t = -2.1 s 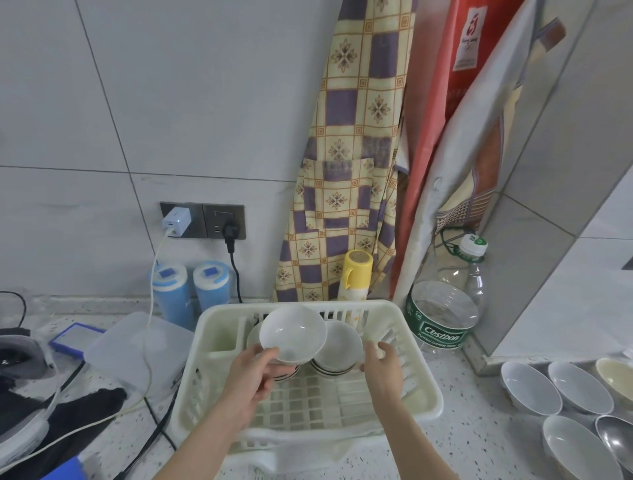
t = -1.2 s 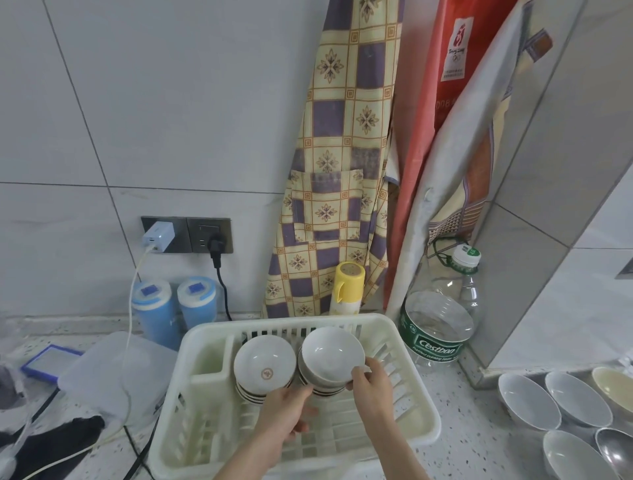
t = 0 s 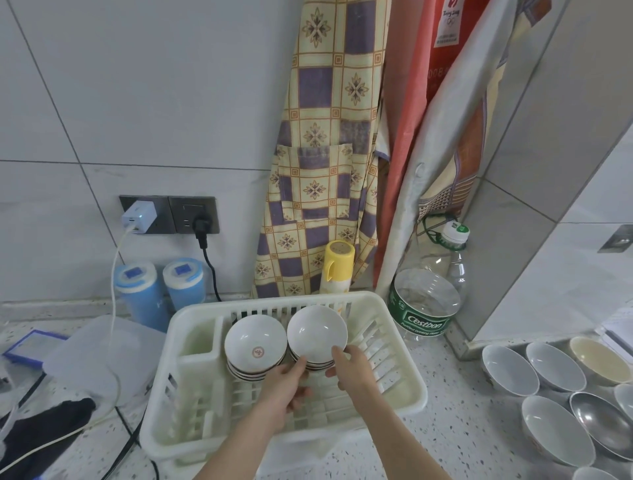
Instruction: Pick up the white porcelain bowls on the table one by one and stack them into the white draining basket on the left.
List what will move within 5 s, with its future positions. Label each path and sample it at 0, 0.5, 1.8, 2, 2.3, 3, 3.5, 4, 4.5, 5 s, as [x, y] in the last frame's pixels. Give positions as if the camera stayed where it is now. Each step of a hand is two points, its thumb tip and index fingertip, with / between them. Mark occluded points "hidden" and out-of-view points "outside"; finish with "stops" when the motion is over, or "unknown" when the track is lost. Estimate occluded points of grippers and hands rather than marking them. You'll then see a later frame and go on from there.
white porcelain bowl with red emblem: hidden outside outside outside outside [514, 441] [483, 428] [354, 384] [227, 359] [222, 349]
greenish-white porcelain bowl: [557, 431] [557, 431] [557, 431] [557, 431] [557, 431] [558, 431] [557, 427] [472, 361] [321, 392] [293, 398]
left hand: [307, 358]/[309, 370] [309, 365]/[311, 369] outside outside outside [501, 470]/[494, 447] [466, 462]/[465, 438] [336, 432]/[342, 411] [207, 397]/[201, 368] [206, 384]/[194, 358]
right hand: [336, 348]/[338, 347] [345, 338]/[339, 352] [610, 413]/[581, 417] [616, 419]/[587, 425] [623, 431]/[605, 434] [573, 458]/[564, 456] [577, 469]/[562, 454] [496, 391]/[483, 371] [350, 386]/[342, 380] [327, 381]/[321, 411]

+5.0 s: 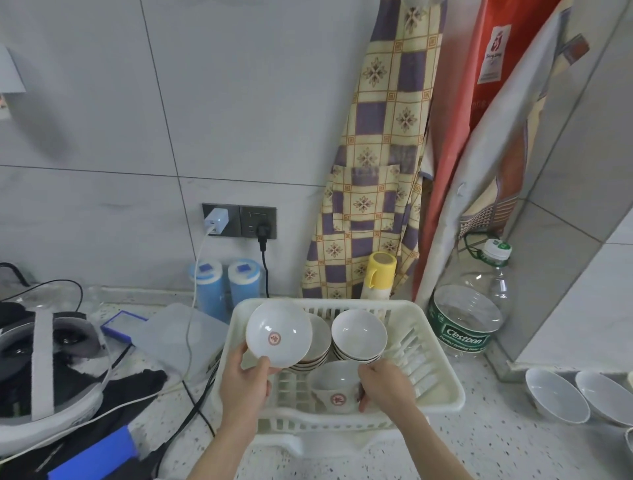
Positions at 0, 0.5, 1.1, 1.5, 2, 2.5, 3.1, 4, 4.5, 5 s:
white porcelain bowl with red emblem: [279, 334] [285, 341] [298, 356] [328, 374] [333, 386] stops
greenish-white porcelain bowl: [337, 384] [332, 391] [334, 394] [340, 410] hidden hidden hidden hidden hidden hidden
left hand: [265, 361]/[257, 339] [270, 364]/[263, 343] [275, 373]/[277, 357] [299, 379]/[305, 381] [306, 387]/[306, 389] [327, 408]/[316, 379] [328, 409]/[317, 380] [307, 377]/[305, 380] [321, 350]/[331, 352] [536, 419]/[541, 423]
right hand: [368, 373]/[363, 398] [364, 396]/[357, 397] [359, 374]/[364, 372] [354, 365]/[349, 380] [364, 386]/[378, 392] [370, 390]/[365, 390] [364, 390]/[364, 383] [360, 372]/[359, 373] [418, 374]/[406, 376] [618, 452]/[603, 446]

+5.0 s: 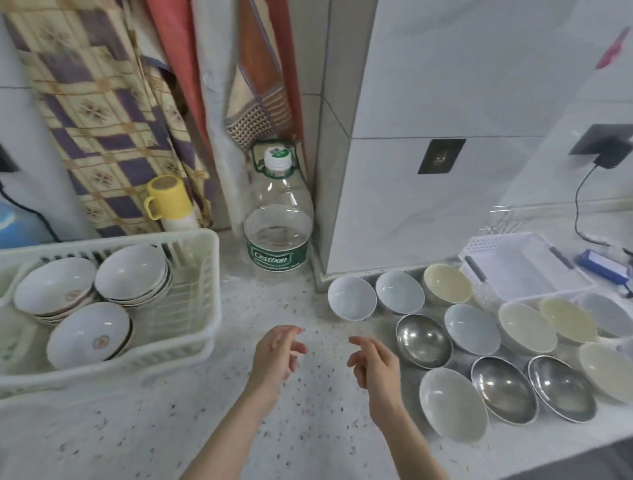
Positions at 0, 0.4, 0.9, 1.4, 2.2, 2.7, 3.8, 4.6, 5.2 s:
white porcelain bowl: [352, 298] [352, 298] [353, 298] [343, 320] [235, 306] [32, 306] outside outside outside
off-white porcelain bowl: [453, 405] [453, 405] [453, 405] [455, 406] [346, 356] [180, 298] [73, 333] [73, 337] [67, 337]
left hand: [294, 329]/[300, 332] [349, 318]/[340, 326] [342, 320]/[345, 317] [326, 341]/[330, 337] [200, 336]/[211, 329] [2, 344]/[16, 338] outside outside outside
right hand: [359, 344]/[348, 342] [400, 409]/[384, 414] [428, 417]/[424, 424] [436, 428]/[442, 429] [337, 392]/[345, 379] [199, 327]/[218, 291] [118, 317]/[109, 311] [117, 322]/[119, 307] [109, 324]/[117, 310]

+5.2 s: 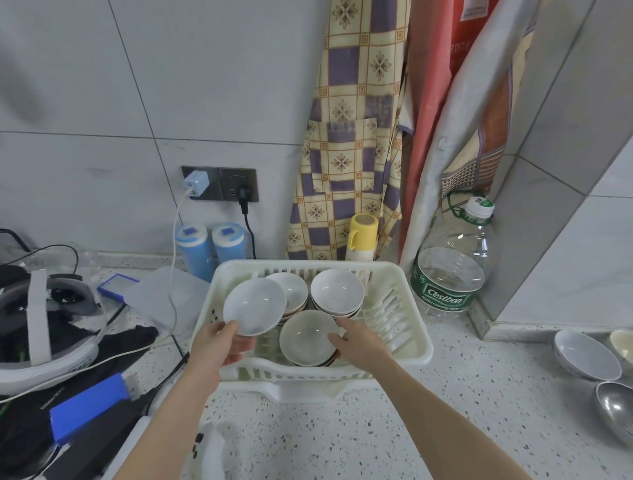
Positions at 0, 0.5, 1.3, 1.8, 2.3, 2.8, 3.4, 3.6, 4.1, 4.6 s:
white porcelain bowl: [254, 306] [304, 322] [312, 334] stops
off-white porcelain bowl: [310, 337] [314, 353] hidden hidden hidden hidden hidden hidden hidden hidden
left hand: [235, 328]/[240, 324] [275, 334]/[283, 334] [288, 335]/[287, 325] [283, 350]/[290, 350] [289, 348]/[293, 348] [276, 310]/[278, 315] [403, 372]/[416, 372] [524, 412]/[535, 416] outside [632, 418]/[632, 420]
right hand: [330, 333]/[327, 322] [345, 308]/[337, 328] [335, 334]/[331, 316] [333, 335]/[331, 315] [327, 337]/[331, 317] [340, 323]/[338, 319] [483, 341]/[472, 341] [593, 363]/[582, 362] outside outside

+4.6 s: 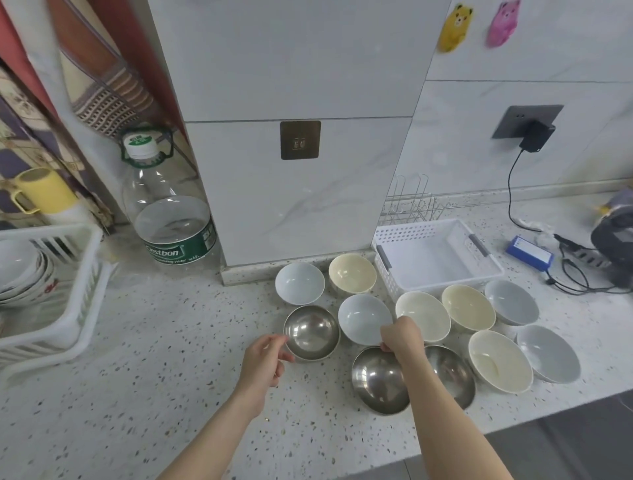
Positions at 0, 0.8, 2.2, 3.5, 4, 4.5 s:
pale blue-white porcelain bowl: [300, 283] [299, 283] outside outside outside outside
pale blue-white porcelain bowl: [365, 319] [371, 298] [142, 301] [57, 314] [67, 319] [71, 317]
left hand: [284, 338]/[289, 340] [287, 285]/[282, 293] outside outside outside outside
right hand: [392, 338]/[386, 337] [392, 315]/[383, 324] [141, 321]/[122, 326] [41, 314]/[41, 313] [48, 315]/[75, 288] [53, 311]/[65, 296]

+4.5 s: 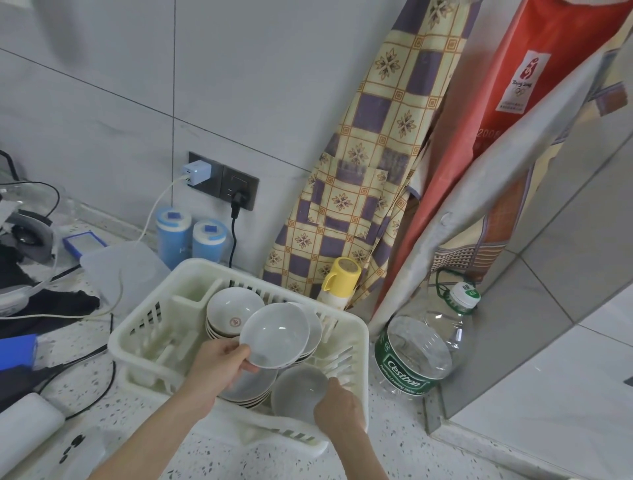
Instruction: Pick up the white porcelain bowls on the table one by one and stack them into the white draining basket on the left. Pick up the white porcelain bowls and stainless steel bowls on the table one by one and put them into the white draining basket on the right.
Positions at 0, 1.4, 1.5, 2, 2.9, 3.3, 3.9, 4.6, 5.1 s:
pale blue-white porcelain bowl: [274, 336] [311, 383] [312, 384] [314, 389] [303, 394] [301, 393] [306, 389] [306, 389] hidden
left hand: [242, 354]/[254, 359] [280, 377]/[275, 393] [280, 379]/[277, 396] [292, 390]/[292, 396] [275, 405]/[271, 417] [285, 403]/[275, 419] [309, 411]/[320, 412] outside outside
right hand: [330, 402]/[328, 383] [338, 389]/[335, 382] [341, 395]/[335, 384] [349, 406]/[342, 399] [333, 398]/[335, 403] [334, 407]/[331, 403] [369, 431]/[358, 416] outside outside

